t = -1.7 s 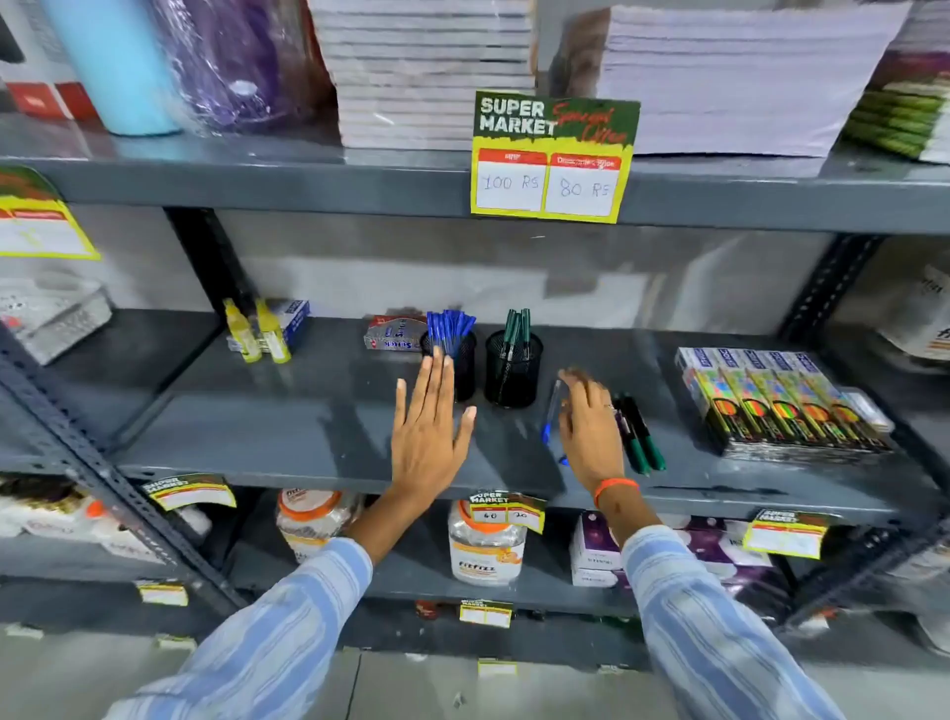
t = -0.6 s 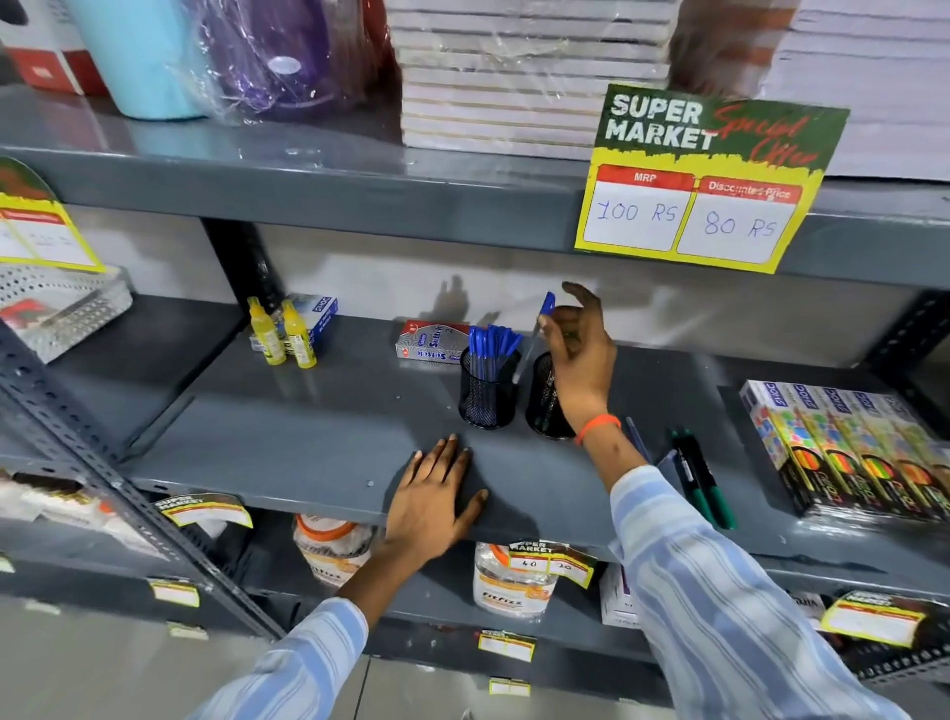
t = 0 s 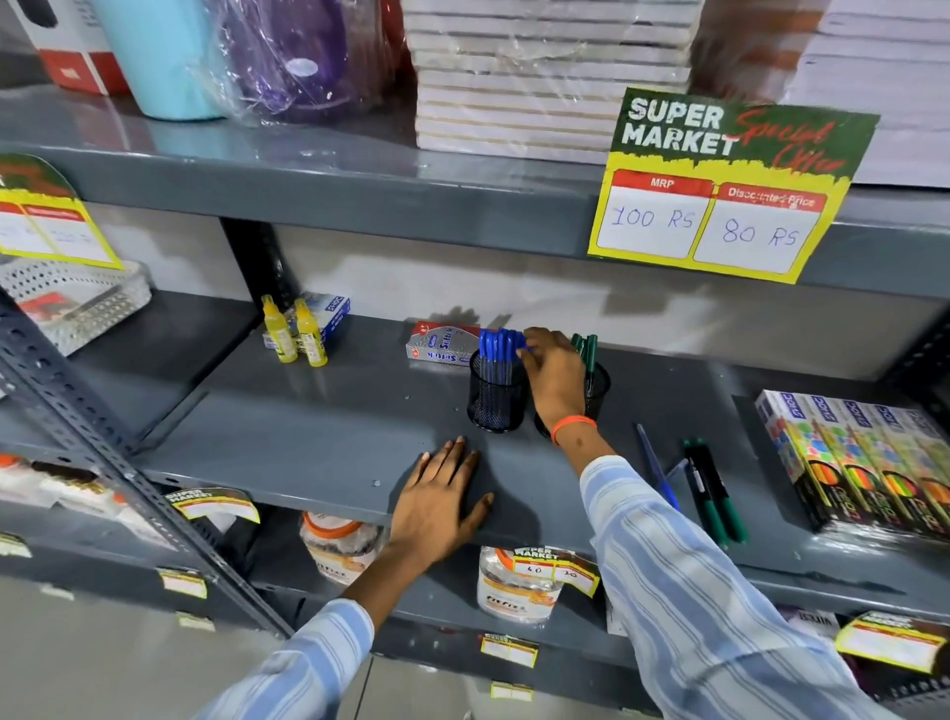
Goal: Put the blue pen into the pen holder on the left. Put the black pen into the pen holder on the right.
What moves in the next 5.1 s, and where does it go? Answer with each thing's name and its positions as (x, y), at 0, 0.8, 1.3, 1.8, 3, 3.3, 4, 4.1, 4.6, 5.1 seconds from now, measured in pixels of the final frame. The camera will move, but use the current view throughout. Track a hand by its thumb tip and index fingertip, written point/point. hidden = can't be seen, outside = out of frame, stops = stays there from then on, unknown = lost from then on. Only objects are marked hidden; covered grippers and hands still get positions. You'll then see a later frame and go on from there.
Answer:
blue ballpoint pen: (655, 463) (653, 462) (577, 397) (521, 360) hidden hidden hidden hidden hidden hidden
blue ballpoint pen: (671, 472) (671, 472) (671, 472) (671, 472) (671, 472) (671, 472) (569, 414) (559, 373) (517, 368) hidden
right hand: (530, 354)/(526, 341) (659, 474)/(664, 456) (575, 383)/(595, 359) (526, 345)/(525, 309) (590, 421)/(591, 395) (659, 489)/(631, 472) (550, 378)/(555, 347) (547, 340)/(555, 304) (525, 357)/(527, 321) (642, 466)/(659, 448)

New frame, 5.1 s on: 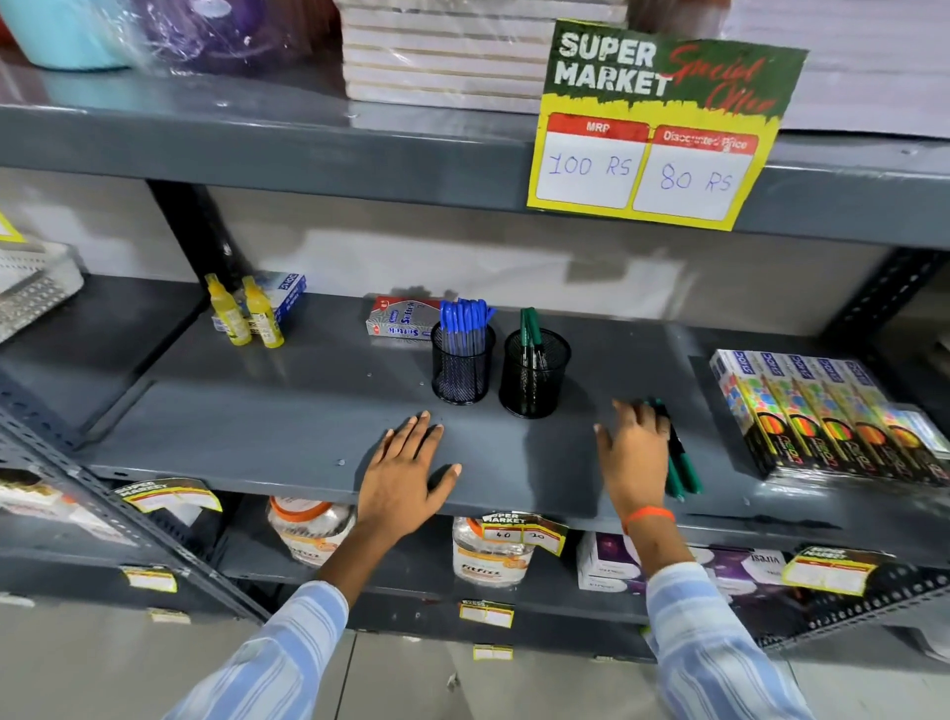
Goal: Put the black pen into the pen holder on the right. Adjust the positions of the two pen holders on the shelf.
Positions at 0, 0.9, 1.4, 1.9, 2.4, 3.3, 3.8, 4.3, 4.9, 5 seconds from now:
black pen with green cap: (665, 453) (608, 417) (577, 322) (535, 343) (535, 342) hidden hidden hidden hidden hidden
black pen with green cap: (678, 448) (678, 448) (678, 448) (678, 448) (678, 448) (630, 438) (569, 321) (539, 340) hidden hidden
left hand: (454, 464)/(436, 423) (454, 464)/(436, 422) (454, 465)/(436, 426) (455, 465)/(437, 422) (456, 463)/(436, 422) (456, 464)/(436, 425) (456, 463)/(436, 426) (454, 463)/(436, 420) (481, 402)/(417, 360) (484, 394)/(425, 350)
right hand: (603, 428)/(619, 410) (611, 423)/(615, 398) (572, 325)/(594, 281) (533, 346)/(538, 314) (539, 334)/(550, 322) (624, 441)/(634, 416) (573, 311)/(586, 277) (540, 326)/(545, 301) (504, 397)/(562, 356) (506, 406)/(559, 366)

